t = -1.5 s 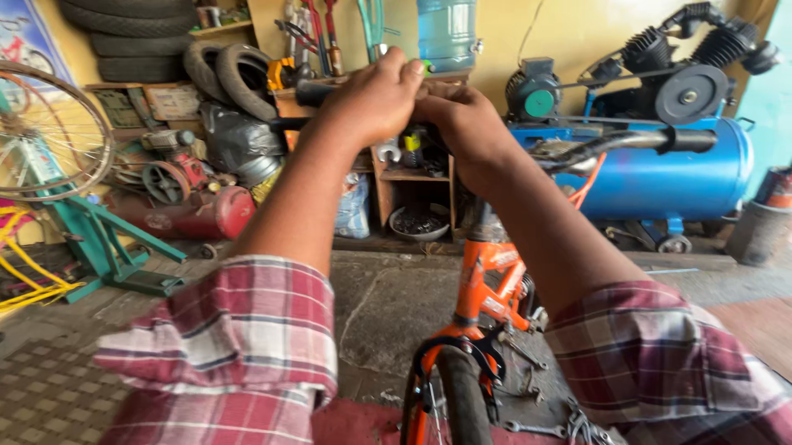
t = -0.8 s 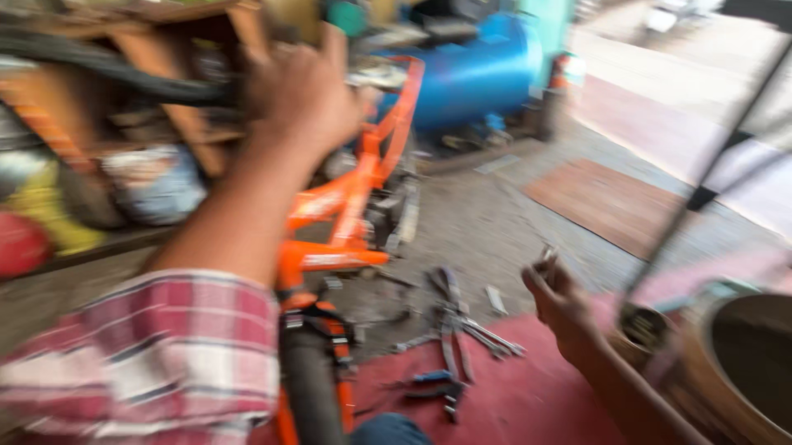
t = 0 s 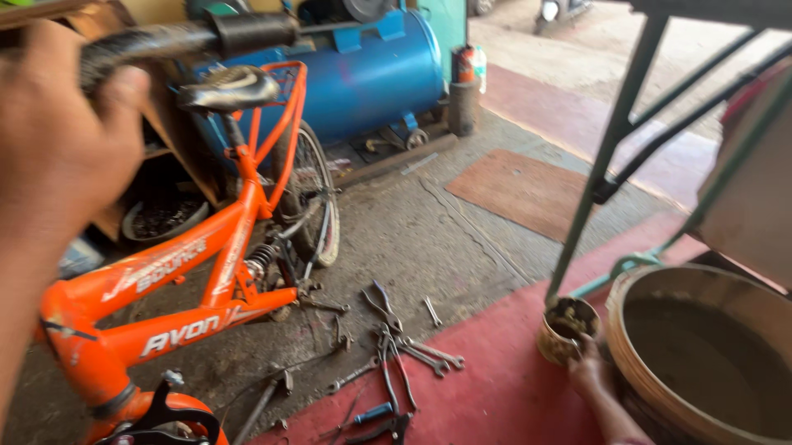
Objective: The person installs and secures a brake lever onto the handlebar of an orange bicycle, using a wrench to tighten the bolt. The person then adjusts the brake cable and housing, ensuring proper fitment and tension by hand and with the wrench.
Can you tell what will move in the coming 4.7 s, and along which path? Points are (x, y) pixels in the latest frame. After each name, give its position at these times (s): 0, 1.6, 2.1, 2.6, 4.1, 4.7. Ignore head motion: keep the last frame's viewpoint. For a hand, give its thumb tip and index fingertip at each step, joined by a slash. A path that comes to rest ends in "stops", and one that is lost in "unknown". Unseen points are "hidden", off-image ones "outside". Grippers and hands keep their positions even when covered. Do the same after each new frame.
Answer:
orange bicycle: (173, 278) (142, 294) (131, 289) (118, 283) outside outside
small round parts tin: (569, 329) hidden (495, 389) hidden hidden hidden
left hand: (117, 93)/(85, 83) (126, 23)/(78, 21) unknown
right hand: (565, 351)/(574, 326) (510, 346)/(526, 330) (546, 349)/(560, 342) unknown

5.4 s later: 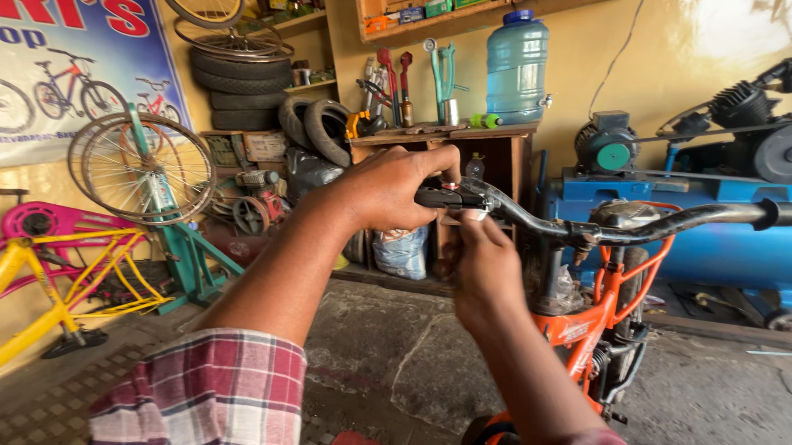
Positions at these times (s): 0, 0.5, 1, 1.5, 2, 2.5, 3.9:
orange bicycle: (579, 331) (569, 334) (568, 336) (558, 327) (550, 334) (529, 339) (472, 413)
black brake lever: (453, 198) (451, 199) (410, 210) stops
small steel wrench: (470, 216) (447, 247) (423, 236) (467, 236) (463, 247) (569, 233) hidden
left hand: (436, 219)/(445, 186) (425, 221)/(458, 173) (426, 166)/(426, 166) (402, 178)/(412, 173) (395, 182)/(406, 178) (408, 199)/(380, 179) (428, 210)/(404, 180)
right hand: (476, 212)/(453, 217) (460, 225)/(435, 215) (432, 225)/(418, 222) (466, 240)/(464, 234) (467, 255)/(466, 246) (553, 248)/(552, 237) (427, 268)/(420, 256)

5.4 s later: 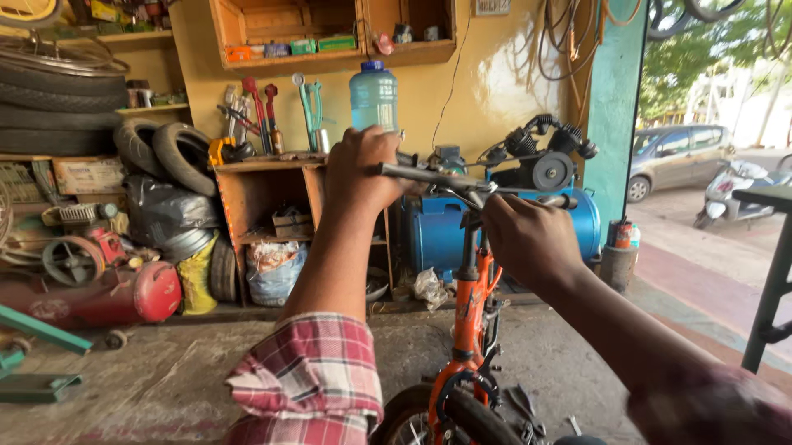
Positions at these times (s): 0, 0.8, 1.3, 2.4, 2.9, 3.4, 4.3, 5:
left hand: (410, 172)/(394, 154) (409, 188)/(382, 164) (409, 184)/(384, 165) (406, 170)/(388, 159) (390, 166)/(381, 161) (389, 161)/(382, 160) (407, 173)/(388, 160) (403, 160)/(390, 154)
right hand: (486, 215)/(494, 214) (450, 207)/(458, 204) (454, 207)/(463, 207) (454, 202)/(461, 203) (413, 194)/(396, 191) (401, 200)/(395, 196) (484, 217)/(490, 214) (424, 186)/(420, 181)

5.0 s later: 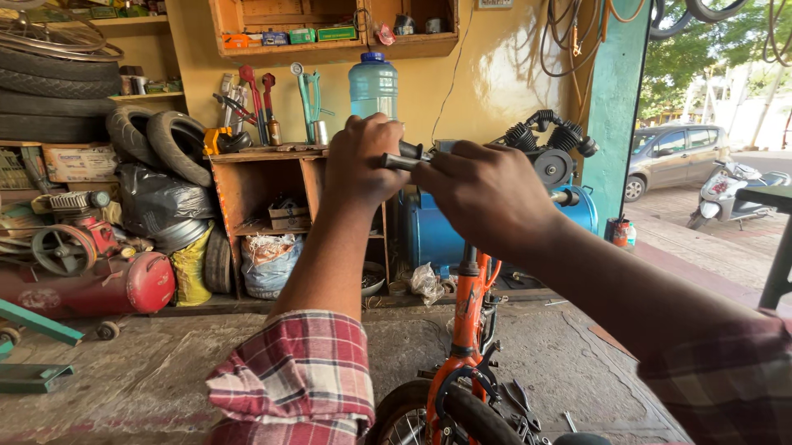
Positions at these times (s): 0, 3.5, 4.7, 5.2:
orange bicycle: (470, 307) (437, 302) (475, 307) (475, 307)
black brake lever: (402, 163) hidden (380, 172) (389, 171)
small steel wrench: hidden (321, 339) hidden (406, 217)
left hand: (405, 156)/(391, 149) (324, 322)/(323, 337) (387, 184)/(373, 172) (408, 210)/(389, 134)
right hand: (429, 183)/(425, 177) (373, 208)/(374, 184) (405, 229)/(418, 207) (397, 240)/(397, 236)

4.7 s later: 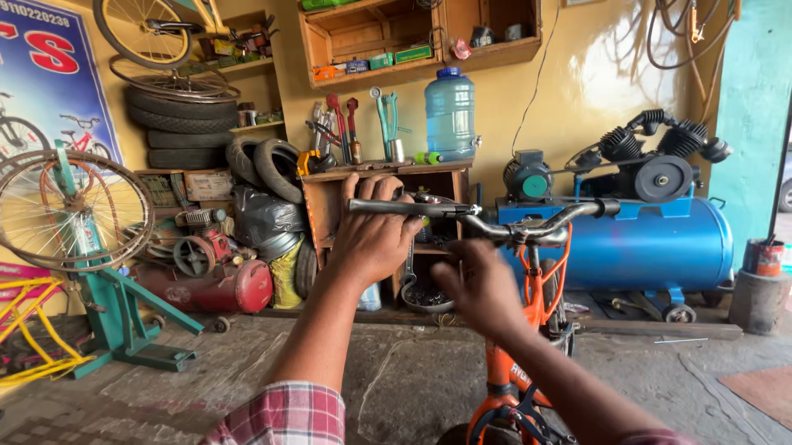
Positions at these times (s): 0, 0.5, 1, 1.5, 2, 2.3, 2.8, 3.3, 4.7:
black brake lever: (415, 209) (420, 208) (427, 209) (428, 209) (419, 207) (417, 208) (417, 208) (425, 207) (437, 206)
small steel wrench: hidden (446, 249) (479, 233) (461, 231) (458, 229) (470, 231) (471, 250) (468, 243) (495, 226)
left hand: (420, 221)/(408, 208) (439, 248)/(420, 173) (448, 238)/(438, 193) (450, 223)/(436, 190) (441, 227)/(431, 192) (441, 234)/(431, 194) (436, 230)/(425, 194) (454, 233)/(438, 184) (464, 227)/(446, 192)
right hand: (442, 263)/(457, 241) (436, 273)/(437, 268) (478, 232)/(471, 238) (469, 236)/(468, 235) (470, 242)/(471, 233) (495, 245)/(495, 232) (486, 257)/(474, 276) (474, 236)/(473, 243) (512, 232)/(511, 240)

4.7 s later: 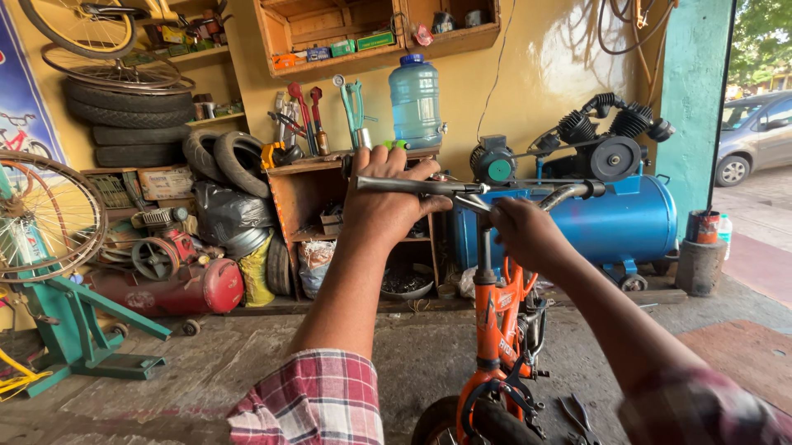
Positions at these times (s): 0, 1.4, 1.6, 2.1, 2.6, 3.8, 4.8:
small steel wrench: (476, 205) (492, 211) (496, 212) (484, 214) (510, 183) (483, 190) (484, 207)
left hand: (449, 206)/(430, 172) (454, 210)/(429, 173) (456, 212)/(425, 173) (458, 207)/(425, 172) (461, 225)/(426, 150) (323, 185)/(363, 170) (378, 161)/(385, 156)
right hand: (493, 210)/(491, 217) (503, 206)/(496, 209) (511, 213)/(506, 213) (474, 222)/(473, 207) (546, 176)/(538, 171) (491, 190)/(496, 192) (506, 222)/(494, 209)

